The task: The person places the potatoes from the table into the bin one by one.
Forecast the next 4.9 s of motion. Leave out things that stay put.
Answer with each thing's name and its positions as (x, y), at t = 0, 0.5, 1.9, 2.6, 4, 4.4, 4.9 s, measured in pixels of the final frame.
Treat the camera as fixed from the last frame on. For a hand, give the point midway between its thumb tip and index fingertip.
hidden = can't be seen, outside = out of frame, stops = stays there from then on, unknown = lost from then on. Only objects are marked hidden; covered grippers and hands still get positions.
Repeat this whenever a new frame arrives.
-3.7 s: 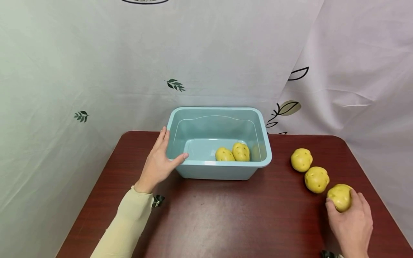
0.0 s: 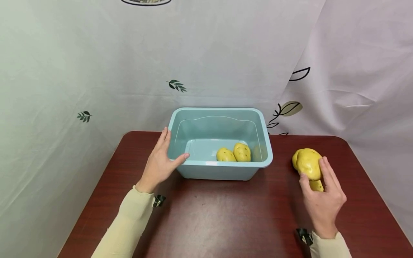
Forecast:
yellow potato: (310, 164) (306, 160) (291, 146) (281, 143) (258, 139) (254, 138) (251, 138)
right hand: (314, 168) (310, 163) (293, 150) (284, 146) (259, 143) (254, 142) (249, 142)

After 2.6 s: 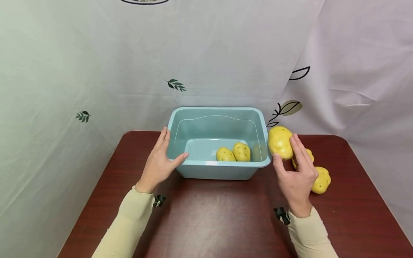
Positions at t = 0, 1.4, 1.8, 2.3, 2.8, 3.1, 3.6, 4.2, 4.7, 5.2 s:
yellow potato: (281, 143) (258, 139) (254, 138) (250, 138) (239, 158) stops
right hand: (284, 146) (259, 143) (253, 142) (249, 141) (248, 145) (255, 146) (266, 149) (284, 152) (300, 159) (311, 168)

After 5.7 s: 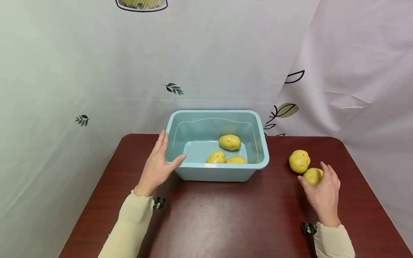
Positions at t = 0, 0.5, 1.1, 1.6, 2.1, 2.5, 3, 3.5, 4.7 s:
yellow potato: (313, 177) (312, 178) (312, 179) (311, 179) (311, 178) (314, 178) (315, 176) (315, 173) (305, 163)
right hand: (313, 172) (311, 176) (314, 178) (315, 179) (316, 178) (318, 178) (318, 174) (317, 172) (308, 162)

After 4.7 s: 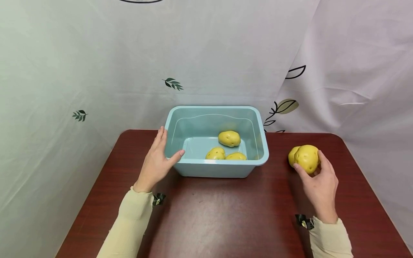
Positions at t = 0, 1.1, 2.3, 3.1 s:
yellow potato: (307, 159) (294, 149) (280, 140) (267, 136)
right hand: (308, 159) (294, 149) (279, 140) (265, 136)

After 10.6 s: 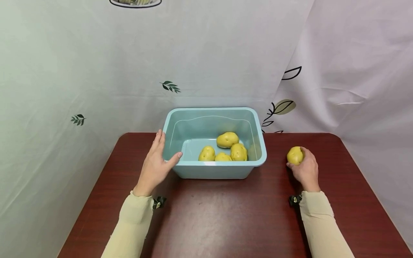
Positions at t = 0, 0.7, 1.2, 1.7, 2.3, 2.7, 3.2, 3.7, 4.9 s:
yellow potato: (296, 156) (295, 157) (292, 155) (291, 152) (289, 149) (288, 147) (288, 144) (287, 141) (279, 137)
right hand: (296, 156) (295, 156) (293, 155) (291, 151) (287, 148) (286, 145) (286, 143) (286, 140) (278, 137)

